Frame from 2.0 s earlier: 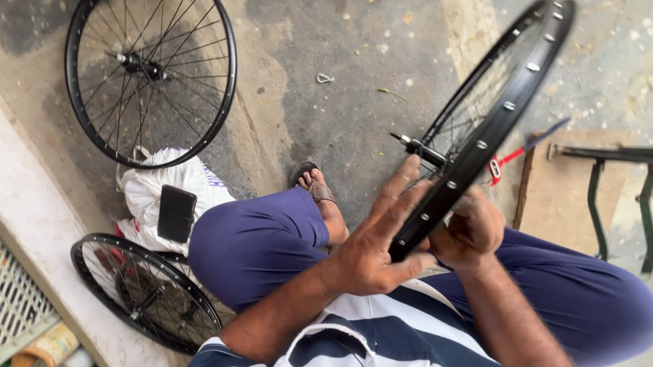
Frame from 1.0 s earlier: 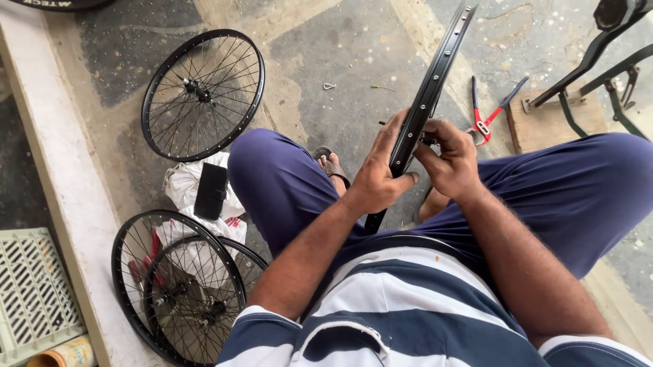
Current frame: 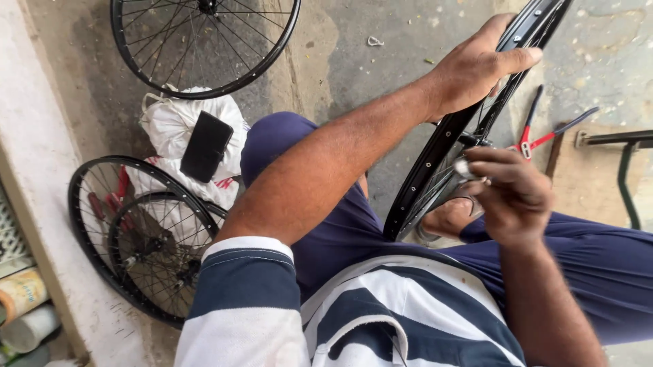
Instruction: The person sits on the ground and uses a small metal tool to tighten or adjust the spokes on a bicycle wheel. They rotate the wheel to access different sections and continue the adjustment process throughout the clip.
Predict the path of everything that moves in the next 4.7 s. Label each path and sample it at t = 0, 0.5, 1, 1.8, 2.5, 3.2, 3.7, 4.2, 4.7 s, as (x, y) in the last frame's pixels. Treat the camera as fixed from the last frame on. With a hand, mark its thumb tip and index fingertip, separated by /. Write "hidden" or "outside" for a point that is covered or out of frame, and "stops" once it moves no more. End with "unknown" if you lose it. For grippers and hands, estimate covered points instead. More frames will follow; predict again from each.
black spoked bicycle wheel: (469, 122) (478, 131) (481, 134) (476, 140) (480, 140) (476, 144) (481, 137) stops
small metal spoke wrench: (466, 170) (471, 167) (476, 164) (475, 169) (475, 174) (483, 174) (485, 171) (487, 168) (489, 166)
left hand: (538, 56)/(527, 18) (571, 58)/(558, 2) (576, 49)/(572, 10) (584, 42)/outside (589, 46)/outside (585, 42)/outside (575, 50)/(568, 3) (572, 50)/outside (559, 44)/(554, 35)
right hand: (467, 183)/(475, 170) (477, 135)/(467, 131) (447, 150)/(475, 150) (447, 156)/(448, 136) (452, 140)/(467, 157) (456, 165)/(460, 139) (461, 174)/(455, 141) (477, 167)/(472, 152) (479, 169)/(489, 158)

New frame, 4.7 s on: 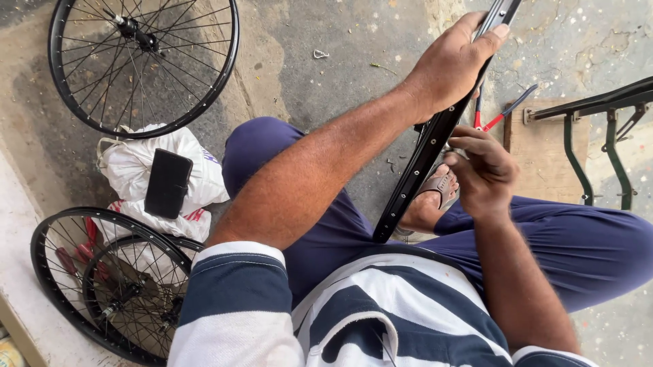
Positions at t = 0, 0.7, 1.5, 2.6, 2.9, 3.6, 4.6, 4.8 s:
left hand: (502, 32)/(496, 25) (516, 44)/(503, 50) (517, 63)/outside (508, 62)/outside (517, 58)/outside (497, 44)/(499, 55) (515, 56)/(498, 13) (510, 57)/(493, 1)
right hand: (447, 157)/(454, 145) (432, 167)/(450, 148) (423, 148)/(434, 138) (424, 149)/(431, 141) (454, 168)/(431, 138) (444, 170)/(463, 149) (418, 140)/(432, 156) (437, 172)/(439, 161)

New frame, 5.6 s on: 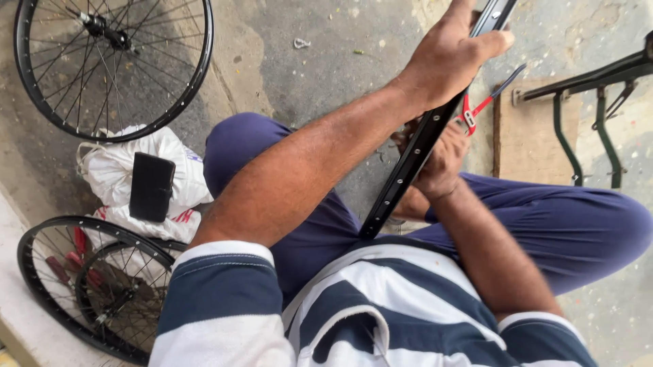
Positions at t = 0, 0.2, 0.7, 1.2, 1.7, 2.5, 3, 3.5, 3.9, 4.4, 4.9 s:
left hand: (501, 44)/(488, 1) (498, 46)/outside (501, 41)/outside (505, 36)/(494, 15) (500, 39)/outside (501, 27)/outside (495, 26)/(495, 24) (508, 29)/(496, 4) (504, 30)/(490, 3) (510, 28)/(497, 20) (504, 30)/(490, 0)
right hand: (398, 136)/(408, 126) (421, 174)/(406, 137) (422, 146)/(426, 138) (415, 142)/(425, 129) (428, 156)/(416, 125) (426, 159)/(426, 150) (440, 135)/(426, 125) (421, 163)/(416, 123) (427, 163)/(434, 154) (424, 159)/(417, 131) (434, 157)/(432, 123)

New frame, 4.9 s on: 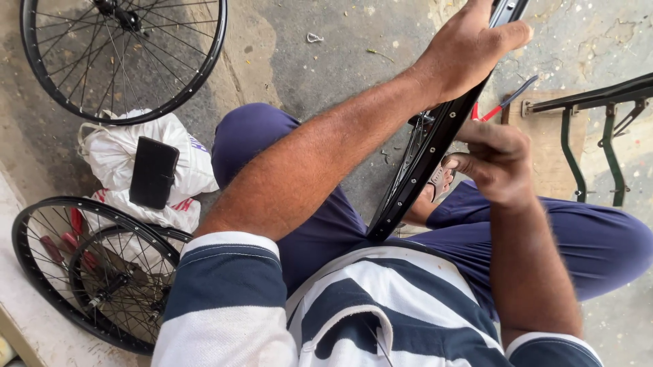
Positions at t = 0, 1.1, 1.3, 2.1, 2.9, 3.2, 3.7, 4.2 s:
left hand: (522, 34)/(509, 4) (507, 25)/(499, 23) (517, 36)/(501, 12) (517, 42)/outside (508, 39)/outside (514, 38)/outside (516, 38)/outside (517, 31)/outside
right hand: (445, 160)/(445, 125) (444, 148)/(445, 129) (454, 133)/(442, 113) (452, 144)/(451, 109) (425, 154)/(409, 136) (414, 128)/(414, 123) (423, 119)/(439, 124) (442, 155)/(438, 113)

